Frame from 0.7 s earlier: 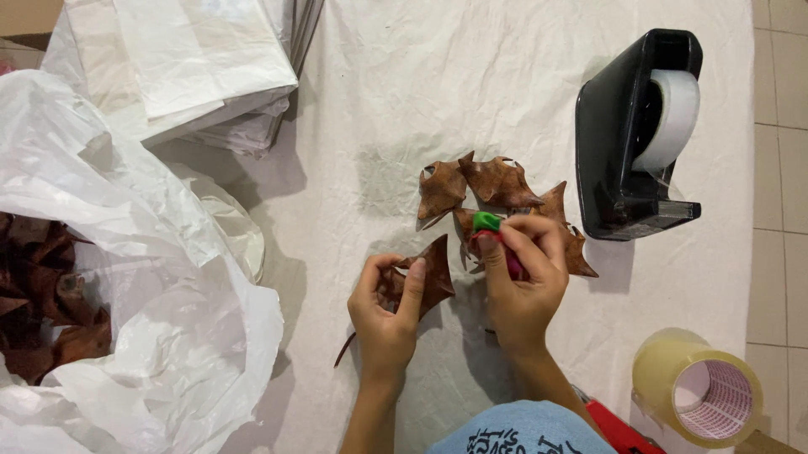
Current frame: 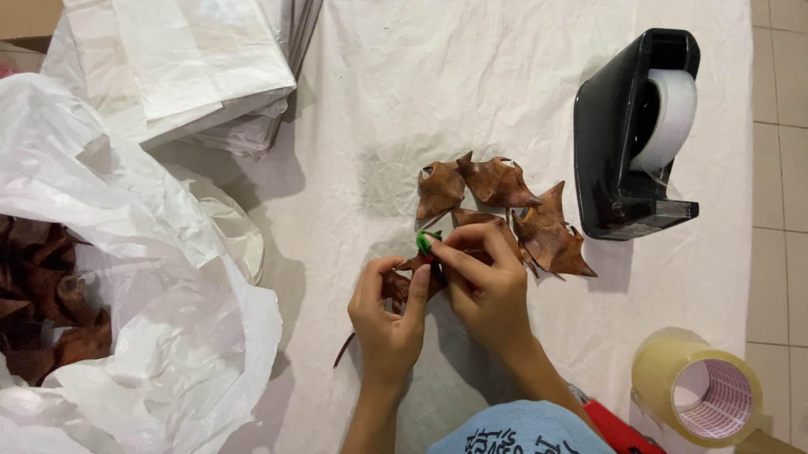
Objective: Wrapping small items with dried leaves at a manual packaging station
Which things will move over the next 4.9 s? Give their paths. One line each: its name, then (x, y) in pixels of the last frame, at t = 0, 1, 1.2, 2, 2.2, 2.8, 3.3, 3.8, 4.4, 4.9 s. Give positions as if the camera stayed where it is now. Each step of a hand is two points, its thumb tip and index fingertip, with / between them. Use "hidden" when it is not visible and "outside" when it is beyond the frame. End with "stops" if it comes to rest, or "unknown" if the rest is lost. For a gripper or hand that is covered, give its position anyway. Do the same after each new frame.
brown dried leaf pod: (414, 275) (417, 278) (409, 276) (392, 268) (398, 263) (376, 255) (397, 253) (399, 270) (397, 263) (392, 261)
red and green cloth: (429, 247) (439, 238) (426, 249) (409, 268) (421, 253) (400, 280) (421, 265) (429, 248) stops
left hand: (421, 269)/(411, 267) (408, 271)/(405, 282) (392, 269)/(391, 281) (368, 266)/(377, 274) (381, 264)/(384, 276) (359, 264)/(370, 283) (384, 265)/(393, 244) (373, 279)/(397, 234) (383, 270)/(403, 239) (379, 271)/(390, 255)
right hand: (444, 253)/(428, 236) (442, 253)/(443, 235) (430, 264)/(429, 259) (415, 277)/(415, 265) (429, 264)/(428, 248) (420, 281)/(409, 279) (429, 271)/(408, 254) (427, 275)/(426, 257) (425, 271)/(415, 254) (422, 274)/(412, 257)

